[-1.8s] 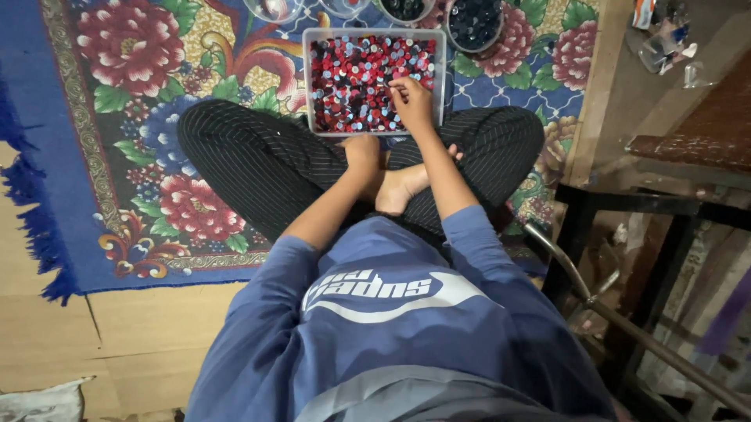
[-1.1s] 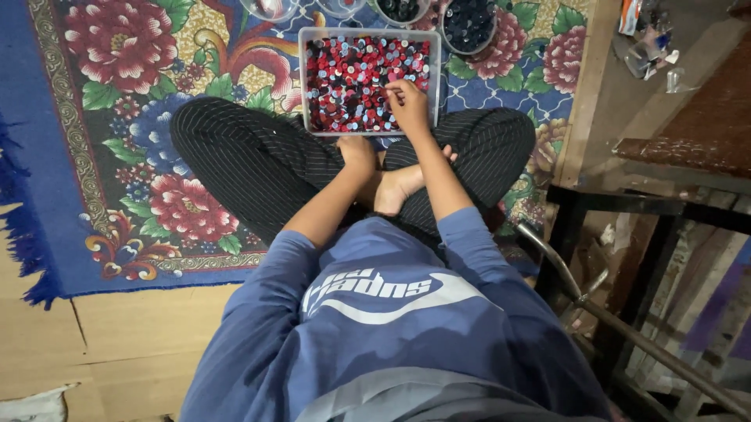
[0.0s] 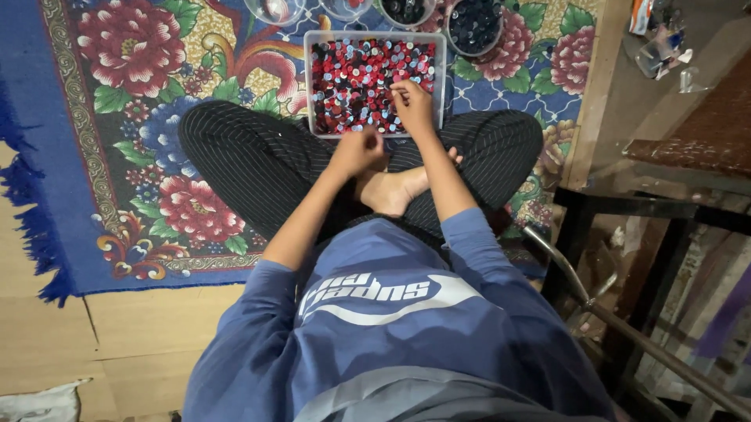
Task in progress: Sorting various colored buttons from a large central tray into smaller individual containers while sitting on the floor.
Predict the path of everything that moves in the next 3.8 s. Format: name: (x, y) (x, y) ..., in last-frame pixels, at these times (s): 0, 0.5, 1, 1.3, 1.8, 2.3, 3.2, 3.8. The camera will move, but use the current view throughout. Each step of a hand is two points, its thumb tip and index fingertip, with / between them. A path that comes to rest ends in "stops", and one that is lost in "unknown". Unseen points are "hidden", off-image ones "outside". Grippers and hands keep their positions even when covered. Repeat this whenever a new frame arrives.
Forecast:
pink button: hidden hidden hidden hidden (401, 89) (400, 83) (401, 63) hidden
left hand: (382, 144)/(378, 143) (368, 115)/(368, 95) (358, 100)/(359, 93) (342, 88)/(333, 79) (339, 105)/(329, 85) (372, 132)/(374, 112) (367, 96)/(372, 90) (366, 94)/(370, 85)
right hand: (395, 92)/(391, 87) (381, 112)/(380, 88) (387, 103)/(380, 92) (387, 94)/(392, 84) (400, 88)/(399, 82) (400, 90)/(395, 84) (398, 73)/(400, 56) outside

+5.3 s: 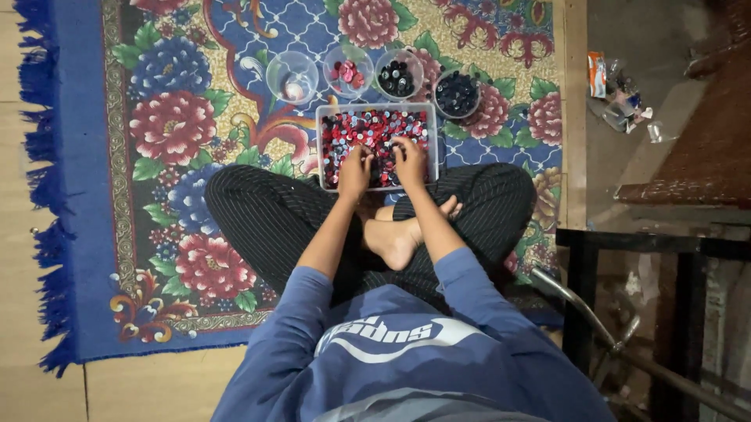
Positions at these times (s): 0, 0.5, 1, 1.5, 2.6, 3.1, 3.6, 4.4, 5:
pink button: hidden hidden hidden hidden (374, 168) (372, 163) (346, 81) hidden hidden
left hand: (372, 157)/(370, 155) (372, 156)/(368, 150) (372, 149)/(370, 141) (371, 160)/(358, 155) (377, 170)/(373, 165) (374, 168)/(375, 162) (361, 97)/(344, 87) (365, 150)/(361, 145) (366, 157)/(360, 154)
right hand: (394, 148)/(392, 139) (392, 154)/(393, 145) (398, 152)/(399, 143) (395, 147)/(402, 134) (375, 167)/(387, 161) (378, 164)/(377, 152) (385, 157)/(386, 149) (406, 158)/(418, 139) (403, 143)/(404, 133)

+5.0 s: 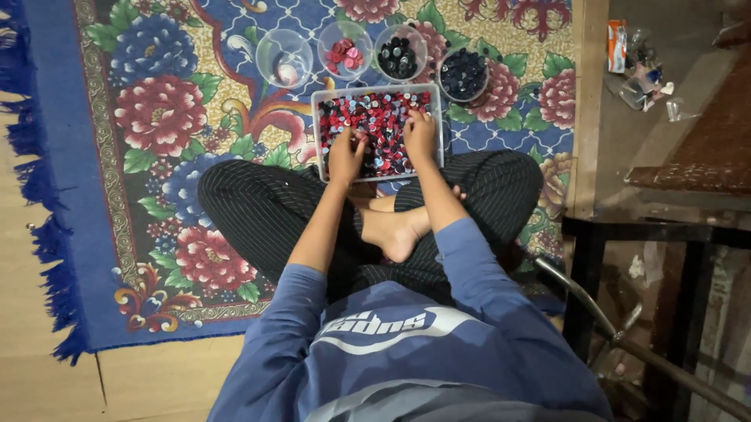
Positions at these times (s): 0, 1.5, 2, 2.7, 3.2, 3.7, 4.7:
pink button: hidden (368, 141) (367, 140) (352, 87) hidden hidden hidden
left hand: (367, 141)/(360, 138) (370, 140)/(371, 136) (369, 140)/(370, 135) (357, 91)/(354, 91) (370, 151)/(366, 135) (362, 153)/(360, 140) (347, 131)/(352, 116)
right hand: (407, 123)/(408, 113) (404, 121)/(407, 109) (408, 118)/(408, 110) (402, 120)/(404, 118) (396, 119)/(397, 118) (370, 69)/(379, 49) (372, 139)/(368, 132)

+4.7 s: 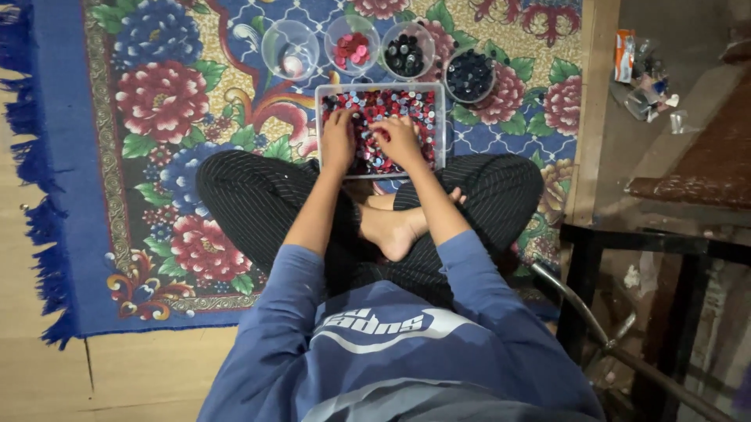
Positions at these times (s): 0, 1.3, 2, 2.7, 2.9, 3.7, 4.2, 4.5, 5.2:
left hand: (350, 126)/(356, 112) (361, 131)/(362, 127) (362, 129)/(359, 127) (374, 136)/(367, 125) (374, 137)/(371, 128) (370, 142)/(363, 129) (371, 145)/(369, 141) (361, 138)/(360, 133) (357, 144)/(355, 130)
right hand: (375, 136)/(371, 129) (391, 109)/(392, 101) (381, 119)/(387, 120) (377, 134)/(375, 129) (376, 137)/(375, 130) (376, 146)/(374, 123) (399, 137)/(394, 122) (413, 128)/(415, 114) (384, 133)/(383, 128)

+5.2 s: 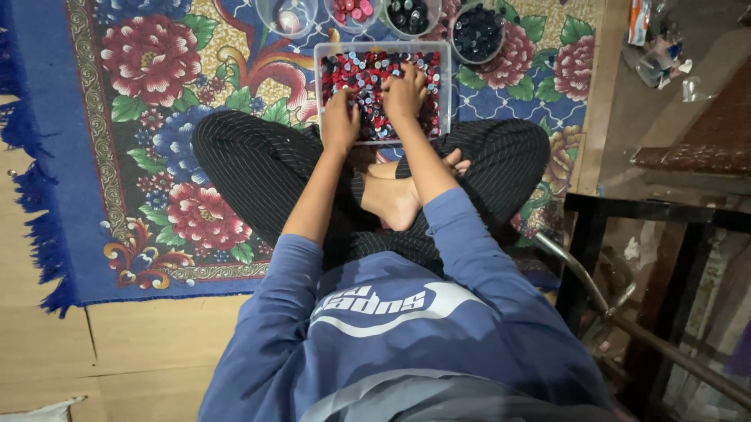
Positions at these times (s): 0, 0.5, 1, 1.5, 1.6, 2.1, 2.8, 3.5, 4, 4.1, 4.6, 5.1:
pink button: hidden hidden hidden hidden hidden hidden (390, 97) (348, 90) (346, 90) (345, 89) (347, 91) (349, 20)
pink button: hidden hidden hidden hidden hidden hidden hidden hidden hidden (363, 117) (380, 105) (377, 101)
left hand: (354, 109)/(352, 93) (355, 110)/(354, 94) (358, 108)/(358, 95) (375, 117)/(376, 105) (374, 114)/(374, 104) (357, 32)/(347, 10) (363, 136)/(361, 131) (349, 92)/(339, 89) (344, 87)/(337, 88) (342, 86)/(339, 88) (342, 97)/(343, 87) (357, 26)/(346, 7)
right hand: (384, 96)/(383, 92) (397, 103)/(396, 95) (390, 97)/(386, 91) (376, 108)/(377, 84) (376, 107)/(374, 89) (384, 100)/(382, 89) (391, 100)/(387, 90) (360, 133)/(357, 130) (358, 125)/(354, 117) (363, 118)/(362, 113) (380, 106)/(379, 92) (376, 102)/(378, 95)

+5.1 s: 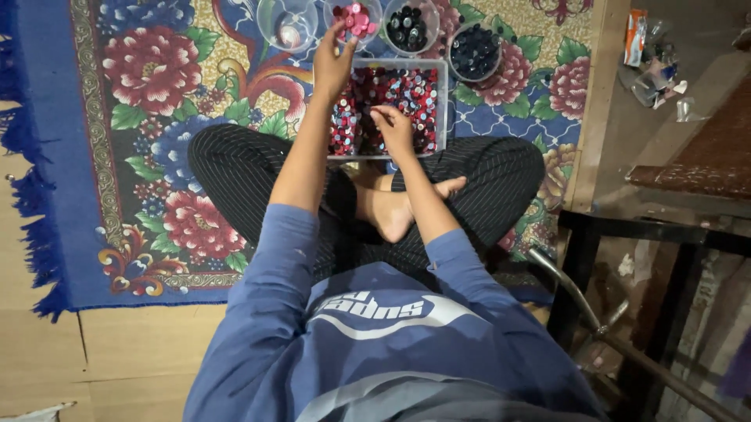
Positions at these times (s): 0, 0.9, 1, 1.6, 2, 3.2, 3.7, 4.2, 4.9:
pink button: (373, 113) (391, 105) (390, 105) hidden hidden hidden hidden hidden hidden
left hand: (356, 40)/(345, 21) (352, 121)/(350, 115) (349, 115)/(348, 109) (348, 113)/(346, 108) (354, 113)/(353, 103) (345, 120)/(346, 111) (324, 115)/(331, 105) (330, 135)/(332, 132) (343, 135)/(345, 124)
right hand: (372, 113)/(374, 107) (390, 103)/(389, 97) (391, 104)/(389, 97) (367, 49)/(381, 26) (369, 108)/(368, 101) (364, 61)/(374, 38) (358, 133)/(354, 131) (363, 124)/(356, 117) (377, 118)/(386, 97)

